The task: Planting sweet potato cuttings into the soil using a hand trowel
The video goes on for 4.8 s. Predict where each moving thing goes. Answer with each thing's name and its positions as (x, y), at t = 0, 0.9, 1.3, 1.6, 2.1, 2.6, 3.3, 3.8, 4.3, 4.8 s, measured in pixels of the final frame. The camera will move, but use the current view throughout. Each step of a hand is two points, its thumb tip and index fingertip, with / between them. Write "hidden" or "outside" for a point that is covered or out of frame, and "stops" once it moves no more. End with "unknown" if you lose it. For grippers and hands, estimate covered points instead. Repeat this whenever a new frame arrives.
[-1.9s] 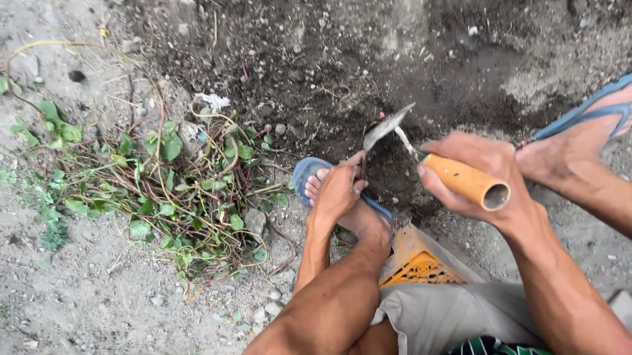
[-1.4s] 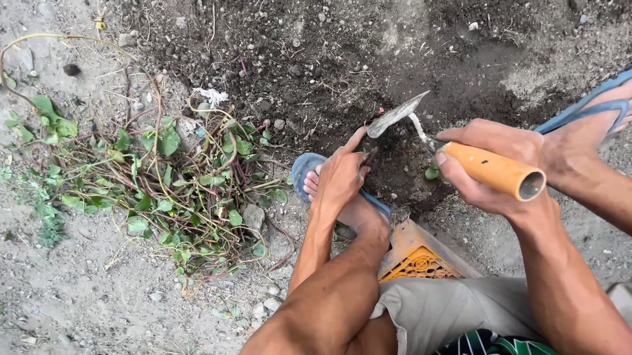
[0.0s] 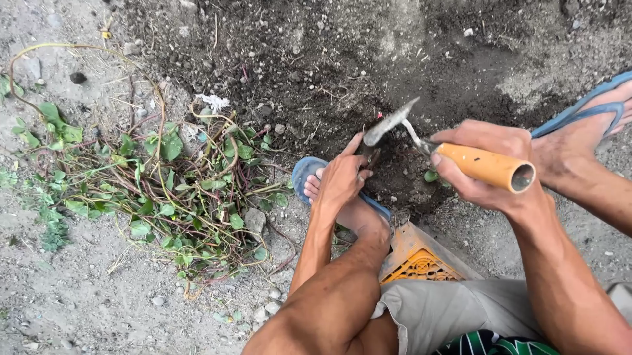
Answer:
hand trowel with orange handle: (439, 151) (428, 158) (431, 159) (437, 156) (440, 154) (444, 160) (438, 157) (445, 152) (547, 59) (558, 65)
short sweet potato cutting: (371, 160) (371, 167) (365, 162) (370, 162) (349, 143) (341, 142) (362, 145) (367, 143) stops
left hand: (362, 169)/(363, 176) (359, 180)/(360, 191) (365, 168)/(364, 169) (368, 176)/(365, 176) (348, 143)/(353, 143) (341, 143)/(346, 138) (365, 141)/(369, 135) (363, 136)/(368, 139) (363, 136)/(371, 132) (363, 140)/(371, 128)
right hand: (434, 150)/(434, 145) (424, 165)/(424, 153) (428, 168)/(427, 157) (432, 160)/(431, 152) (435, 160)/(433, 149) (441, 165)/(445, 163) (434, 163)/(434, 155) (441, 156)/(442, 150) (606, 77)/(564, 88) (560, 81)/(518, 96)

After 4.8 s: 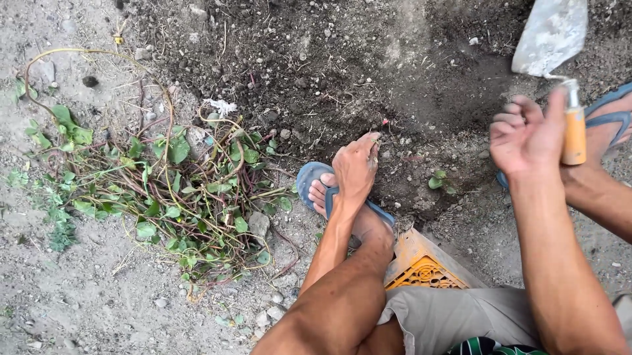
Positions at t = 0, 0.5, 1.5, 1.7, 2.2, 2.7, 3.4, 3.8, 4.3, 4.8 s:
left hand: (367, 145)/(375, 132) (377, 144)/(380, 139) (376, 145)/(373, 144) (374, 146)/(371, 148) (364, 159)/(342, 140) (372, 157)/(369, 144) (372, 153)/(363, 136) (387, 158)/(363, 141) (377, 153)/(367, 139) (374, 149)/(372, 143)
right hand: (564, 87)/(523, 102) (405, 143)/(398, 136) (388, 146)/(376, 141) (388, 144)/(373, 140) (386, 145)/(377, 144) (385, 142)/(370, 137) (386, 142)/(375, 141) (387, 141)/(374, 140) (387, 143)/(374, 140) (388, 146)/(385, 140)

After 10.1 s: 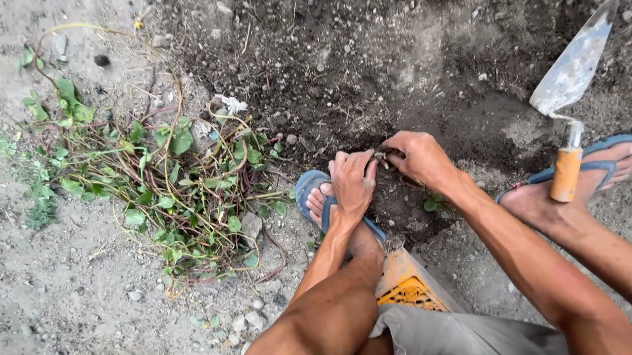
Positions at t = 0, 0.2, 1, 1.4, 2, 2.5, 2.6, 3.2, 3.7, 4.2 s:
left hand: (374, 161)/(373, 153) (374, 161)/(374, 152) (378, 163)/(377, 159) (388, 172)/(371, 152) (370, 167)/(360, 147) (366, 163)/(364, 148) (364, 169)/(364, 161) (379, 179)/(370, 148) (380, 170)/(373, 149) (377, 172)/(372, 161)
right hand: (391, 161)/(385, 152) (390, 162)/(384, 154) (413, 152)/(410, 131) (404, 168)/(393, 146) (403, 155)/(392, 130) (396, 165)/(381, 140) (394, 166)/(384, 153) (402, 170)/(385, 142) (392, 168)/(384, 141) (397, 168)/(389, 145)

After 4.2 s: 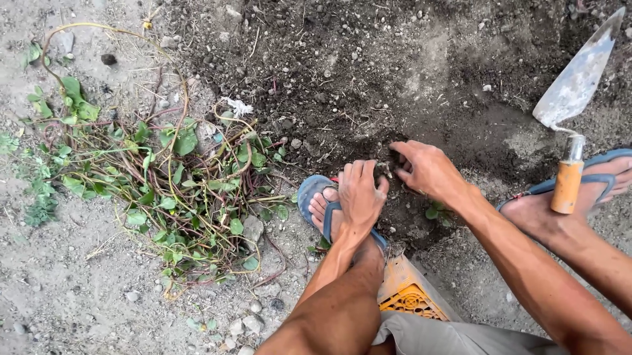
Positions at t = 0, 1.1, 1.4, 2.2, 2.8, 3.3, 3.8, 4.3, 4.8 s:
left hand: (380, 179)/(376, 168) (383, 175)/(375, 151) (382, 175)/(376, 151) (379, 169)/(381, 157) (370, 166)/(374, 149) (378, 181)/(372, 162) (384, 184)/(370, 149) (380, 178)/(378, 157) (378, 174)/(380, 160)
right hand: (400, 175)/(393, 152) (399, 177)/(389, 153) (398, 173)/(390, 154) (394, 171)/(391, 165) (398, 168)/(384, 148) (399, 176)/(390, 155) (398, 179)/(386, 152) (393, 180)/(388, 166) (392, 177)/(388, 169)

